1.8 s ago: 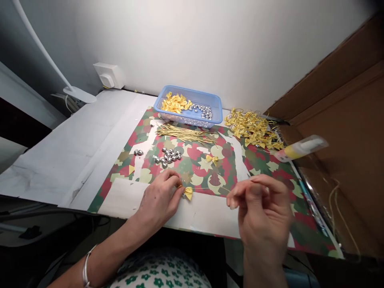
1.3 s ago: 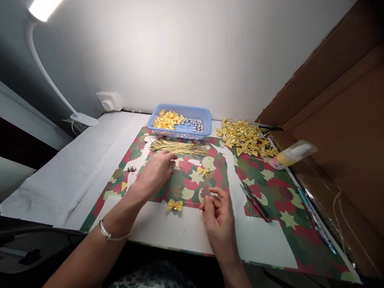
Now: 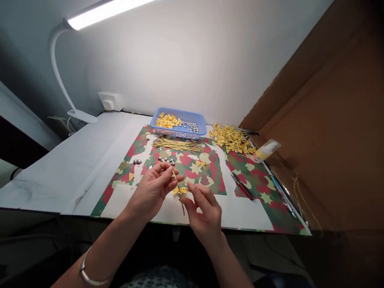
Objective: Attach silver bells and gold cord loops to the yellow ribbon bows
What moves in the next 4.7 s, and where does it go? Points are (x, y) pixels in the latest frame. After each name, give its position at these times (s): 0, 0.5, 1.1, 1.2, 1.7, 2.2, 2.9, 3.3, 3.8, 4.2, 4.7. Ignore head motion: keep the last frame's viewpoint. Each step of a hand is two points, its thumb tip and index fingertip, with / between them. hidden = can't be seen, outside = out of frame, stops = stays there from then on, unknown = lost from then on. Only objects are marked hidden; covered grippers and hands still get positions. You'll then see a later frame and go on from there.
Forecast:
gold cord piece: (179, 190) (188, 182) (198, 184) (200, 188) (191, 201) (190, 197) (187, 199) (192, 204) (189, 201) (182, 193) (188, 199)
sewing needle with thread: hidden hidden (205, 181) (202, 180) hidden hidden hidden hidden hidden hidden (193, 196)
left hand: (179, 168)/(172, 169) (177, 168)/(178, 170) (178, 174)/(176, 168) (178, 174)/(176, 170) (189, 189)/(192, 185) (184, 189)/(186, 192) (186, 189)/(185, 202) (191, 198)/(194, 199) (190, 199)/(186, 202) (190, 198)/(183, 200) (189, 200)/(181, 201)
right hand: (186, 196)/(184, 182) (198, 184)/(192, 180) (216, 176)/(210, 184) (217, 179)/(213, 186) (199, 192)/(194, 188) (202, 183)/(200, 179) (196, 188)/(188, 181) (201, 196)/(188, 183) (198, 201)/(186, 182) (194, 201)/(181, 183) (198, 198)/(187, 184)

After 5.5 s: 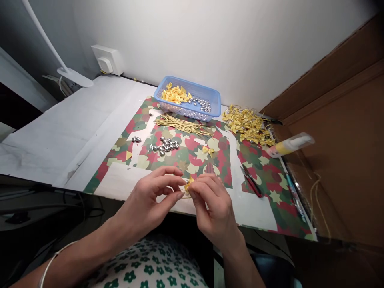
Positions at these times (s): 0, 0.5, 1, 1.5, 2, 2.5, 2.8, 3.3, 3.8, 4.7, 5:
gold cord piece: (187, 196) (188, 198) (188, 199) (192, 199) (193, 198) (202, 194) (205, 193) (202, 195) (190, 200) (190, 212) (189, 208)
left hand: (182, 190)/(187, 187) (180, 186)/(186, 195) (184, 190)/(189, 198) (189, 189)/(192, 199) (188, 188)/(192, 196) (193, 178)/(192, 181) (193, 180)/(199, 173) (197, 171)/(193, 178) (185, 173)/(183, 182) (188, 196)/(194, 192) (187, 192)/(191, 194)
right hand: (196, 188)/(189, 197) (197, 191)/(189, 190) (195, 191)/(190, 197) (201, 193)/(195, 194) (202, 192)/(197, 199) (212, 188)/(208, 194) (215, 188)/(211, 193) (213, 191)/(208, 200) (204, 194)/(197, 200) (200, 194)/(194, 202) (200, 194)/(193, 201)

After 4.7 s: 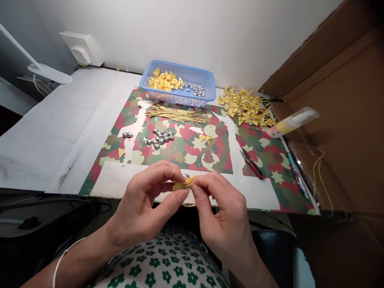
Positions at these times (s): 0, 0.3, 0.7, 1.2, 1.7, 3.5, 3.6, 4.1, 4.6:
yellow ribbon bow with silver bell: (187, 183) (187, 183) (188, 182) (185, 184) (185, 183) (190, 176) stops
gold cord piece: (188, 204) (186, 200) (183, 197) (183, 193) (186, 197) (189, 191) (187, 193) (186, 194) (185, 195)
left hand: (184, 189)/(189, 184) (183, 184)/(186, 186) (181, 183)/(184, 184) (184, 191)/(185, 182) (179, 184)/(184, 187) (185, 172)/(182, 174) stops
right hand: (197, 185)/(191, 194) (196, 184)/(190, 193) (196, 185)/(188, 194) (197, 184)/(190, 194) (198, 186)/(190, 198) (154, 270)/(147, 276) (187, 227)/(173, 235) (208, 194)/(196, 187) (206, 191)/(195, 186)

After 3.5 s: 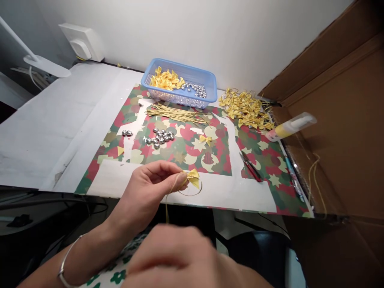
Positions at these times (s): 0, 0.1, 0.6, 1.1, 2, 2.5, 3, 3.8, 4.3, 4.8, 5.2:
gold cord piece: (190, 193) (188, 194) (188, 196) (187, 197) (182, 202) (182, 202) (181, 202) (178, 205) stops
left hand: (187, 173)/(183, 176) (186, 173)/(182, 176) (189, 175)/(185, 180) (187, 176)/(184, 179) (186, 177)/(183, 175) (186, 177)/(182, 176) (187, 177)/(183, 182) (190, 188)/(187, 188) (190, 187)/(186, 185) (189, 182)/(183, 187) (189, 182)/(184, 187)
right hand: (156, 274)/(148, 280) (189, 230)/(175, 238) (209, 196)/(197, 189) (208, 193)/(197, 188) (207, 191)/(196, 186) (207, 189)/(196, 187) (203, 185)/(191, 187) (198, 187)/(189, 191) stops

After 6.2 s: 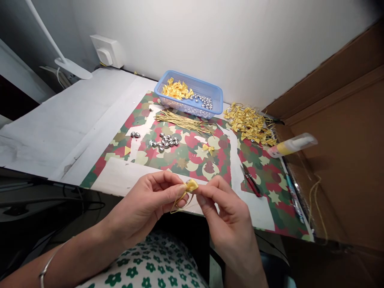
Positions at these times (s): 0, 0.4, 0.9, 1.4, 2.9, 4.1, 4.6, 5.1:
yellow ribbon bow with silver bell: (191, 186) (191, 187) (191, 186) (188, 183) (189, 183) (189, 183) (198, 193) (197, 198)
gold cord piece: (181, 204) (180, 203) (181, 198) (185, 201) (183, 202) (193, 191) (192, 215) (194, 218)
sewing needle with thread: hidden hidden hidden (195, 189) (183, 189) hidden hidden hidden
left hand: (190, 185)/(184, 192) (190, 186)/(184, 194) (191, 184)/(187, 190) (188, 183)/(184, 185) (186, 184)/(185, 185) (185, 185)/(187, 187) (191, 194)/(191, 197) (196, 190)/(197, 189)
right hand: (199, 193)/(186, 189) (196, 191)/(186, 192) (200, 190)/(204, 177) (203, 193)/(195, 196) (199, 197)/(183, 189) unknown

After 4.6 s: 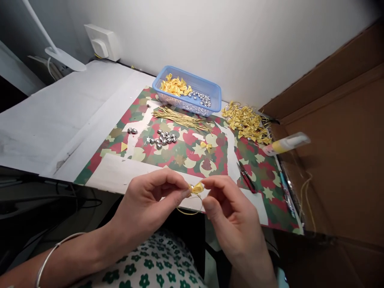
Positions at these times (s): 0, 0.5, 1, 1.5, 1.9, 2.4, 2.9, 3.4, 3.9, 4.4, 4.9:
yellow ribbon bow with silver bell: (196, 189) (195, 194) (190, 185) (189, 184) (191, 182) (190, 182) (192, 184) (192, 184) (193, 184) (195, 187) (191, 188)
gold cord piece: (190, 210) (193, 213) (193, 193) (187, 200) (189, 198) (187, 197) (188, 195) (188, 195) (188, 196) (194, 199) (195, 200)
sewing needle with thread: hidden hidden hidden hidden (191, 192) (191, 190) (189, 191) hidden hidden hidden (192, 179)
left hand: (190, 189)/(189, 192) (194, 186)/(195, 185) (190, 183)/(190, 187) (189, 182)/(188, 190) (190, 179)/(191, 186) (188, 177)/(190, 185) (191, 179)/(194, 188) (191, 180)/(193, 193) (194, 183)/(195, 194) (195, 185)/(192, 197) (194, 186)/(192, 197)
right hand: (205, 190)/(201, 187) (203, 191)/(201, 209) (212, 182)/(204, 181) unknown

